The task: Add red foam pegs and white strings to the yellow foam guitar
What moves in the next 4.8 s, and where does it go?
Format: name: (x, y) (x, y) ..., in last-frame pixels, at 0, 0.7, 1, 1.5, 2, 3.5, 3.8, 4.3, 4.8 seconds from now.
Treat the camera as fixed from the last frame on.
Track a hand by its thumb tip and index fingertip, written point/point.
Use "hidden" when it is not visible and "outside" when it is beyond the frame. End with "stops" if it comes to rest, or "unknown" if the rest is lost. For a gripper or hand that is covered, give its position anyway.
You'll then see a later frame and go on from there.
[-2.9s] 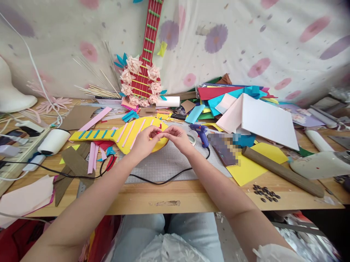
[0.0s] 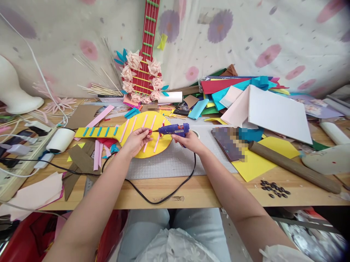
blue hot glue gun: (176, 130) (176, 128) (176, 128) (175, 127) (174, 124) (178, 121) (177, 122) (177, 121) (200, 111)
left hand: (149, 131)/(150, 130) (150, 131)/(150, 130) (150, 131)/(150, 130) (149, 129)/(150, 129) (149, 129)/(149, 129) (151, 127)/(150, 121) stops
right hand: (171, 135)/(176, 140) (170, 135)/(175, 138) (170, 134)/(175, 137) (169, 133)/(176, 138) (168, 131)/(172, 134) (172, 129)/(178, 130) (172, 128)/(178, 130) (172, 129)/(178, 131) (194, 114)/(192, 121)

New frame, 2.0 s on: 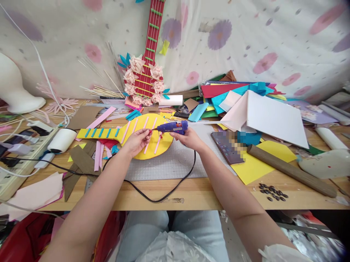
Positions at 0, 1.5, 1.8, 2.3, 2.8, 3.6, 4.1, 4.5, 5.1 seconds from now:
small red foam peg: (151, 132) (151, 130) (151, 130) (151, 130) (151, 131) (159, 130) (163, 131) (163, 133) (171, 130)
blue hot glue gun: (175, 127) (179, 124) (178, 124) (178, 124) (201, 114) (201, 126) stops
left hand: (151, 131)/(150, 131) (153, 129)/(151, 123) (153, 130)/(152, 123) (151, 130)/(151, 123) (152, 131)/(152, 123) (159, 130)/(158, 119) (161, 131)/(164, 120) (161, 131)/(166, 119) (144, 130)/(145, 127)
right hand: (169, 133)/(173, 136) (174, 131)/(179, 132) (173, 131)/(179, 133) (173, 131)/(178, 133) (194, 117)/(192, 124) (201, 137)/(206, 137) (165, 132)/(167, 123) (163, 133)/(164, 126) (172, 128)/(174, 127)

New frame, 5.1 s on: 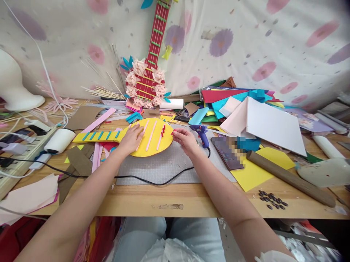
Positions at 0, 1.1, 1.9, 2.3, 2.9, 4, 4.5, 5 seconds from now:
yellow foam guitar: (139, 137) (142, 137) (141, 137) (141, 137) (141, 137) (151, 136) (146, 124) (155, 115)
small red foam peg: (172, 134) (169, 136) (168, 137) (169, 137) (169, 137) (168, 151) (164, 151) (159, 145)
left hand: (144, 133)/(146, 129) (150, 136)/(148, 128) (151, 136)/(149, 128) unknown
right hand: (173, 132)/(175, 131) (171, 136)/(169, 137) (170, 138)/(168, 138) (172, 139)/(169, 139) (171, 138)/(169, 140) (183, 124)/(181, 129) (182, 126)/(178, 127) (184, 131)/(180, 129)

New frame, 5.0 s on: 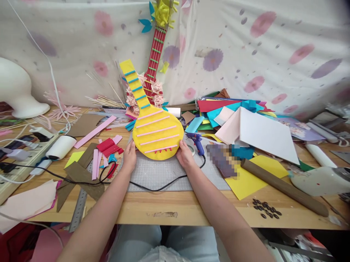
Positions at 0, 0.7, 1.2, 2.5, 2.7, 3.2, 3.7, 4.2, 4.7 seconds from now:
yellow foam guitar: (152, 124) (147, 129) (152, 132) (145, 149) stops
small red foam peg: (156, 152) (143, 155) (148, 157) (169, 161) stops
left hand: (134, 141)/(137, 137) (120, 142)/(128, 139) (127, 142)/(133, 144) (149, 146)/(146, 139) stops
right hand: (180, 139)/(176, 137) (168, 152)/(164, 146) (177, 141)/(172, 140) (179, 138)/(177, 138) (178, 148)/(177, 149) (177, 149)/(175, 149) (177, 149)/(176, 149) (176, 152)/(176, 153) (175, 152)/(175, 153)

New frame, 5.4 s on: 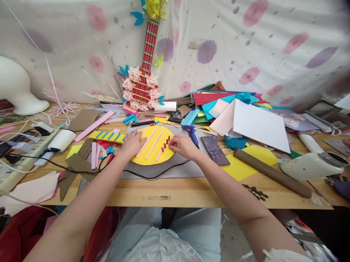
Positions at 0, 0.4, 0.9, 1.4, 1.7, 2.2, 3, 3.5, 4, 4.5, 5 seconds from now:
yellow foam guitar: (141, 142) (141, 142) (141, 142) (141, 142) (142, 141) (147, 122) (127, 117) (100, 115) (107, 130) (117, 127) (118, 129)
small red foam peg: (162, 149) (162, 149) (163, 149) (162, 150) (162, 150) (158, 144) (143, 143) (75, 104) (91, 110) (108, 112) (109, 113)
left hand: (145, 138)/(142, 133) (145, 138)/(142, 133) (145, 138)/(142, 133) (144, 139)/(142, 133) (136, 132)/(136, 123) (127, 125)/(120, 120) (115, 97)/(113, 96) (132, 115)/(136, 107) (126, 137)/(139, 136) (126, 135)/(140, 132) (145, 132)/(144, 133)
right hand: (170, 146)/(170, 147) (167, 147)/(166, 148) (164, 151)/(164, 152) (174, 138)/(176, 135) (173, 142)/(174, 138) (172, 140)/(176, 134) (160, 145)/(160, 139) (170, 144)/(170, 145) (173, 144)/(170, 142) (160, 141)/(158, 138) (158, 136)/(158, 136)

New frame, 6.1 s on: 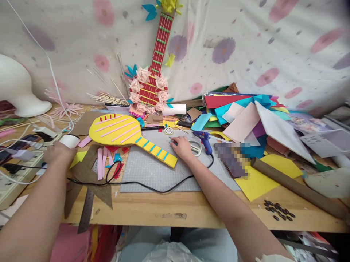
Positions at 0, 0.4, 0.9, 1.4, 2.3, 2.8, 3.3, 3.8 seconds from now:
white cylindrical device: (68, 143) (113, 124) (173, 144) (183, 147) (182, 157) (183, 158) (177, 158) (182, 158)
left hand: (78, 144)/(58, 145) (117, 125)/(111, 121) (177, 150)/(164, 138) (158, 141)/(157, 154) (178, 166)/(176, 164) (156, 158)/(149, 157) (133, 147)/(127, 146) (171, 158)/(170, 163)
right hand: (172, 142)/(171, 140) (170, 138)/(173, 145) (174, 141)/(171, 138) (186, 137)/(179, 137) (191, 143)/(175, 148) (188, 143)/(177, 146) (180, 142)/(174, 143) (180, 147)/(178, 139)

